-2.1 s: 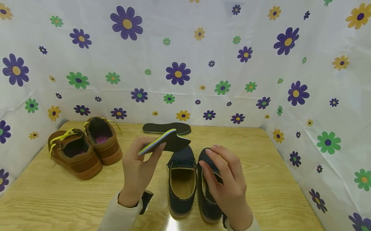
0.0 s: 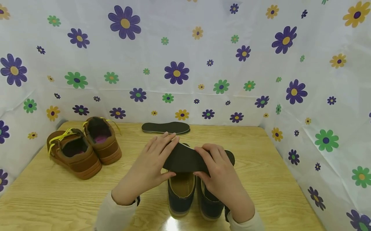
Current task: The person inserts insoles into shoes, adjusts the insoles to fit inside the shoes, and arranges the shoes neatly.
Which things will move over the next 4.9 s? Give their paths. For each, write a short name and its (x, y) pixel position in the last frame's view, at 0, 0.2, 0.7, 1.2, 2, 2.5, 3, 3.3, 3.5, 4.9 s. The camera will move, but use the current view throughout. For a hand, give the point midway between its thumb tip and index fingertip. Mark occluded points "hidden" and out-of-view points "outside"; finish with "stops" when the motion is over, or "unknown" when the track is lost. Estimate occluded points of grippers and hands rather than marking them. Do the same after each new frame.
black insole with striped edge: (187, 159) (187, 159) (187, 165) (208, 166) (196, 203) (186, 199) (181, 198) (179, 196) (175, 180) (175, 178)
navy boat shoe: (181, 184) (181, 184) (181, 184) (181, 184) (181, 178) stops
left hand: (172, 155) (172, 155) (177, 160) (170, 149) (174, 164) stops
right hand: (189, 158) (188, 158) (186, 161) (205, 162) (190, 192) (179, 182) (173, 180) stops

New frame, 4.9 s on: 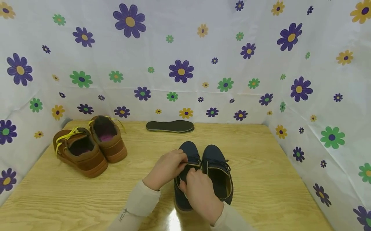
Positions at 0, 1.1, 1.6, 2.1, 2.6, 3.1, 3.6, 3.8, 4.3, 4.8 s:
black insole with striped edge: (185, 176) (186, 178) (186, 178) (186, 177) (186, 177) (188, 177) (194, 179) stops
left hand: (180, 161) (180, 161) (180, 161) (181, 161) (181, 161) (181, 161) (192, 164) (203, 184) (205, 201) (210, 192)
right hand: (181, 177) (181, 183) (180, 185) (184, 189) (183, 188) (184, 189) (221, 173) (227, 174) (223, 183) (224, 181)

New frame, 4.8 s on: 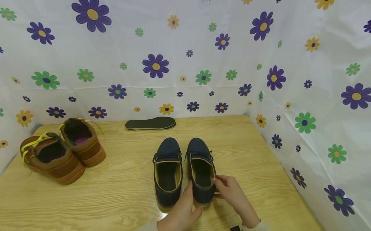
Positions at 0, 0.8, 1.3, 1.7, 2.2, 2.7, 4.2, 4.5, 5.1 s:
black insole with striped edge: (168, 176) (168, 176) (168, 176) (168, 176) (168, 176) (166, 177) (200, 154) stops
navy boat shoe: (168, 174) (168, 174) (168, 174) (168, 174) (168, 174) (168, 173) (199, 151) stops
navy boat shoe: (201, 172) (218, 156) (225, 151) stops
left hand: (191, 187) (210, 170) (217, 165) (214, 161) (144, 154) (154, 182) (188, 159) (188, 160) (164, 159)
right hand: (206, 174) (222, 161) (229, 157) (233, 152) (184, 172) (169, 185) (196, 161) (197, 162) (194, 172)

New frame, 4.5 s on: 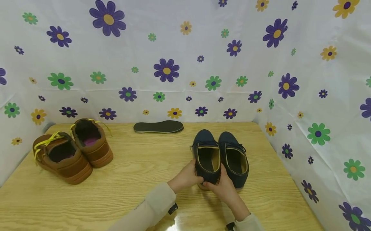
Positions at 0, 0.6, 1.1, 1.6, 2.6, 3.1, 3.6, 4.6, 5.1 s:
brown shoe with yellow laces: (92, 142) (92, 142) (92, 142) (91, 141) (94, 143) (100, 148) (113, 151) (137, 154) (151, 156)
left hand: (195, 165) (171, 164) (120, 138) (98, 142) (97, 147) (105, 151) (117, 155) (139, 162) (151, 165)
right hand: (203, 168) (201, 179) (180, 167) (186, 165) (193, 164) (195, 164) (197, 164) (200, 164) (200, 163)

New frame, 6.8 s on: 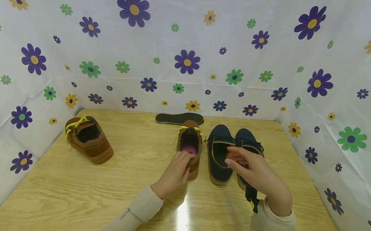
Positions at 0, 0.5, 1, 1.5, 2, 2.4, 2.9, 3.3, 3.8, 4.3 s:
black insole with striped edge: (179, 118) (179, 118) (179, 118) (179, 118) (178, 119) (169, 120) (164, 119) (164, 115) (170, 108) (178, 105)
left hand: (186, 159) (186, 159) (159, 118) (169, 118) (171, 119) (162, 122) (157, 120) (158, 116) (161, 110) (167, 112)

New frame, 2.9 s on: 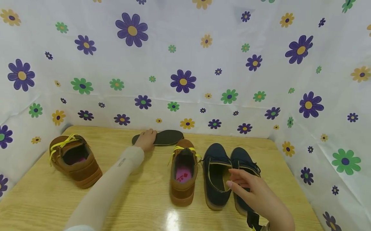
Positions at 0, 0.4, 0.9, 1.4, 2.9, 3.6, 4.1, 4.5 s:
black insole with striped edge: (159, 137) (159, 134) (166, 128) (175, 128) (168, 145) (182, 149) (190, 155) (192, 153)
left hand: (151, 138) (151, 134) (156, 129) (163, 133) (172, 145) (144, 134) (151, 140) (158, 144)
right hand: (219, 173) (218, 174) (216, 174) (210, 175) (183, 159) (199, 161) (213, 161) (218, 151)

